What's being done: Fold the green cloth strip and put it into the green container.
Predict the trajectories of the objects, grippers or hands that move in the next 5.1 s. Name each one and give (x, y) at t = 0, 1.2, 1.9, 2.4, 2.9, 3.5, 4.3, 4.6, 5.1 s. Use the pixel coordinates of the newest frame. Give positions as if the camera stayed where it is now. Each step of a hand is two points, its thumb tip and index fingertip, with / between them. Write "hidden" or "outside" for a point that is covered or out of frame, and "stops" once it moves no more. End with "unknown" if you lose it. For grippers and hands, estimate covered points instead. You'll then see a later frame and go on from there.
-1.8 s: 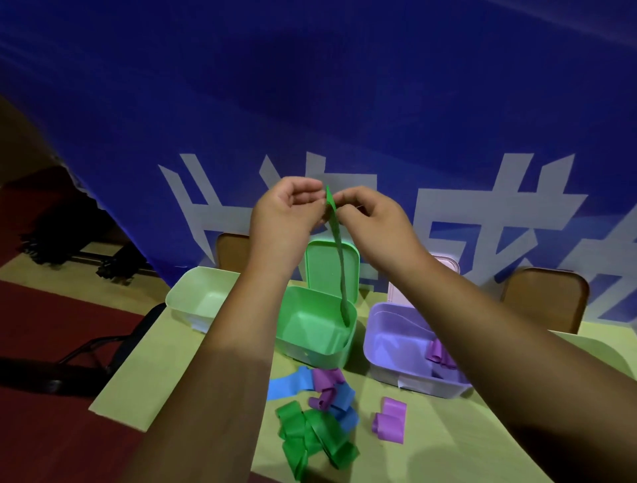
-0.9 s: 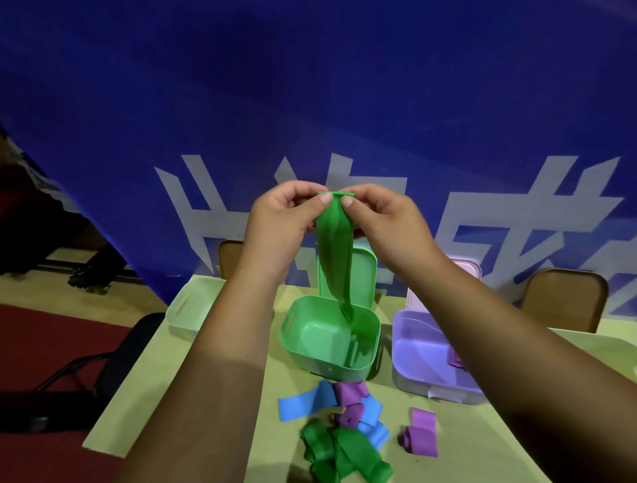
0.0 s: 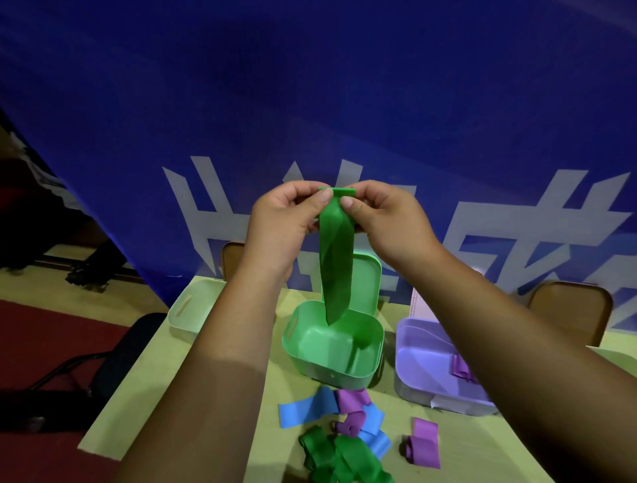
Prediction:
green cloth strip: (336, 251) (342, 246) (345, 253) (341, 259) (345, 265) (344, 257) (341, 250) (350, 261) (344, 254)
left hand: (325, 196)/(325, 192) (330, 189)/(328, 189) (333, 203)/(331, 196) (331, 211)/(329, 196) (336, 220)/(330, 203) (333, 212)/(327, 193) (333, 215)/(327, 195) (333, 210)/(329, 198) (338, 214)/(333, 198)
right hand: (346, 202)/(336, 201) (344, 197)/(343, 197) (351, 194)/(344, 203) (348, 205)/(339, 201) (346, 212)/(343, 205) (348, 204)/(345, 205) (350, 203)/(346, 202) stops

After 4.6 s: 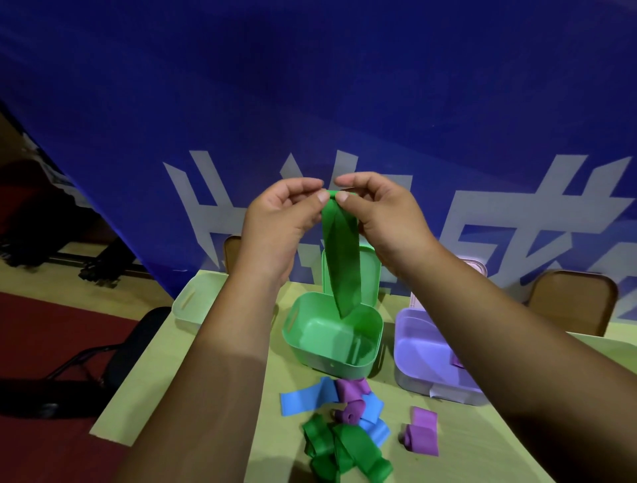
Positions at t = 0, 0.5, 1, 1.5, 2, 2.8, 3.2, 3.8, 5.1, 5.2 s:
green cloth strip: (341, 249) (335, 243) (339, 245) (341, 249) (339, 237) (341, 238) (332, 247) (340, 244) (341, 234) (339, 235)
left hand: (322, 199)/(319, 187) (328, 203)/(323, 187) (322, 206)/(322, 197) (322, 208)/(314, 196) (328, 195)/(323, 191) (333, 209)/(322, 194) (333, 217)/(329, 200) (336, 210)/(332, 199) (331, 208)/(328, 200) (330, 210)/(327, 199)
right hand: (342, 199)/(337, 187) (341, 196)/(341, 188) (340, 206)/(340, 185) (342, 202)/(342, 192) (342, 201)/(345, 187) (344, 200)/(343, 187) (346, 213)/(336, 192) (347, 205)/(349, 204) (347, 208)/(348, 195) (346, 209)/(347, 195)

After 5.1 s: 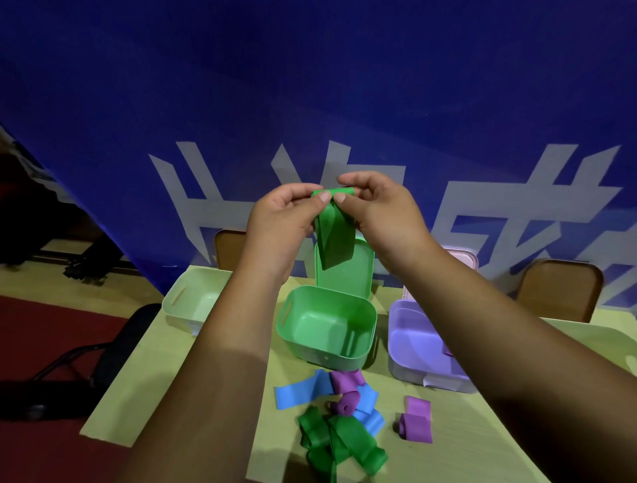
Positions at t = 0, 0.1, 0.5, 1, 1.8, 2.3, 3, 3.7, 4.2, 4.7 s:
green cloth strip: (334, 226) (333, 226) (334, 223) (329, 229) (325, 217) (327, 210) (320, 218) (314, 251) (310, 242) (319, 227)
left hand: (325, 199)/(321, 191) (324, 201)/(320, 190) (325, 200)/(322, 182) (327, 201)/(328, 183) (336, 214)/(330, 190) (321, 201)/(322, 183) (306, 212)/(315, 187) (310, 230)/(325, 224) (317, 219)/(313, 204) (321, 205)/(324, 199)
right hand: (340, 199)/(341, 185) (339, 200)/(340, 185) (351, 183)/(337, 192) (336, 193)/(333, 198) (331, 196)/(343, 179) (338, 191)/(342, 184) (330, 208)/(334, 214) (325, 214)/(324, 223) (320, 204)/(317, 209) (321, 202)/(327, 200)

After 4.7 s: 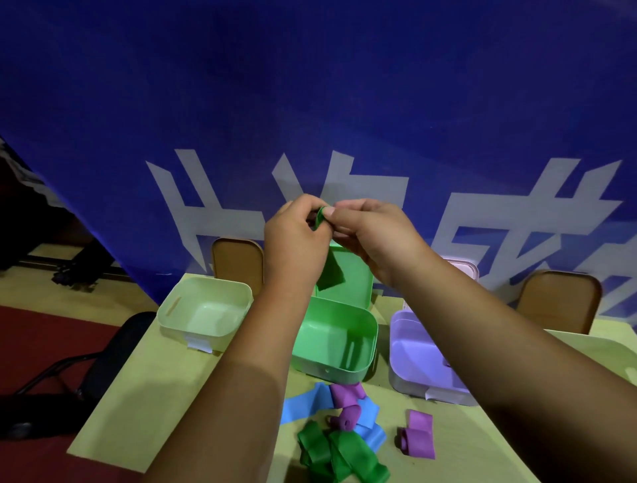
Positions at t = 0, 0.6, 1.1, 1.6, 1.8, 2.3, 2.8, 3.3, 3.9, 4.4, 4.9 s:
green cloth strip: (324, 239) (337, 222) (333, 221) (333, 232) (334, 237) (338, 243) (338, 244) (335, 239) (335, 236) (334, 236) (335, 244)
left hand: (327, 217)/(330, 211) (334, 195)/(328, 183) (332, 201)/(329, 181) (329, 207)/(322, 192) (330, 216)/(322, 196) (334, 220)/(335, 215) (336, 224)/(336, 217) (337, 228)/(337, 210) (334, 230)/(333, 216) (332, 235)/(325, 221) (338, 243)/(326, 229)
right hand: (327, 214)/(332, 212) (347, 190)/(343, 189) (354, 187)/(346, 191) (351, 209)/(348, 198) (353, 206)/(349, 206) (357, 224)/(354, 213) (352, 224)/(351, 214) (354, 221)/(350, 216) (356, 223)/(350, 220) (341, 244)/(343, 225) (331, 263)/(346, 237)

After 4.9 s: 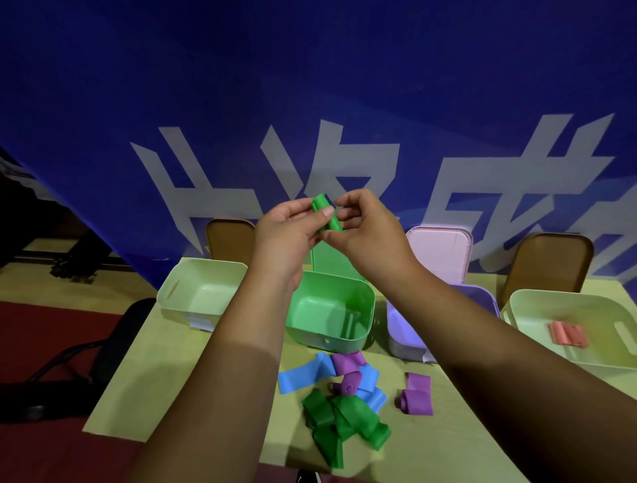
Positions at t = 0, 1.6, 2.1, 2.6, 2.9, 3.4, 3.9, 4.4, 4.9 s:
green cloth strip: (326, 213) (354, 288) (362, 313) (363, 325) (360, 325) stops
green cloth strip: (320, 423) (320, 423) (320, 423) (320, 423) (320, 423) (320, 423) (320, 423) (320, 415) (316, 378)
tangled green cloth strips: (358, 419) (358, 419) (358, 419) (358, 419) (358, 419) (358, 419) (358, 419) (339, 444) (355, 424)
left hand: (330, 212)/(317, 200) (352, 290)/(348, 282) (351, 307)/(358, 303) (346, 307)/(353, 313) (351, 309)/(351, 312) (352, 297)/(355, 297) (322, 358)/(327, 357) (319, 418)/(299, 415) (308, 375)/(307, 363)
right hand: (323, 232)/(337, 206) (368, 285)/(364, 287) (377, 287)/(374, 285) (376, 289)/(372, 287) (378, 288)/(374, 286) (372, 298)/(371, 308) (350, 357)/(347, 373) (341, 417)/(335, 416) (323, 394)/(325, 385)

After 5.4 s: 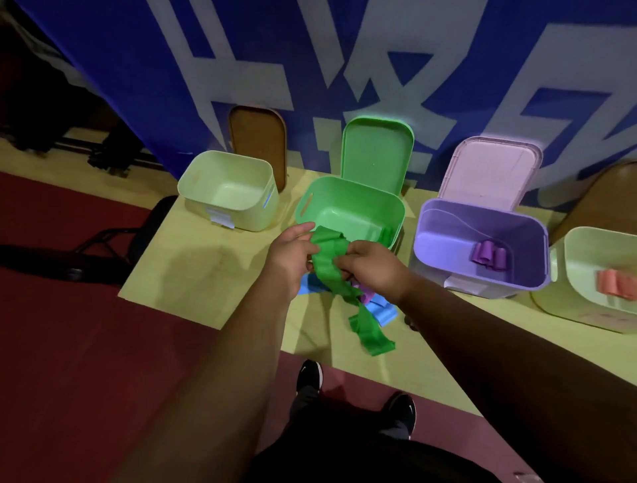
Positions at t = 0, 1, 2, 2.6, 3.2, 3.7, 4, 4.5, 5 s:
green cloth strip: (327, 254) (314, 229) (319, 198) (386, 105) (430, 29) (463, 47) (467, 40) (440, 89) (397, 57)
tangled green cloth strips: (366, 321) (363, 326) (353, 323) stops
left hand: (315, 252)/(317, 229) (298, 229)/(306, 200) (303, 194)/(312, 164) (389, 89)/(392, 92) outside/(448, 12) outside outside (413, 33)/(425, 9) (372, 12)/(384, 21)
right hand: (338, 261)/(345, 271) (359, 283)/(368, 295) (353, 171)/(344, 175) (404, 43)/(389, 57) outside outside outside outside (446, 15)/(430, 5)

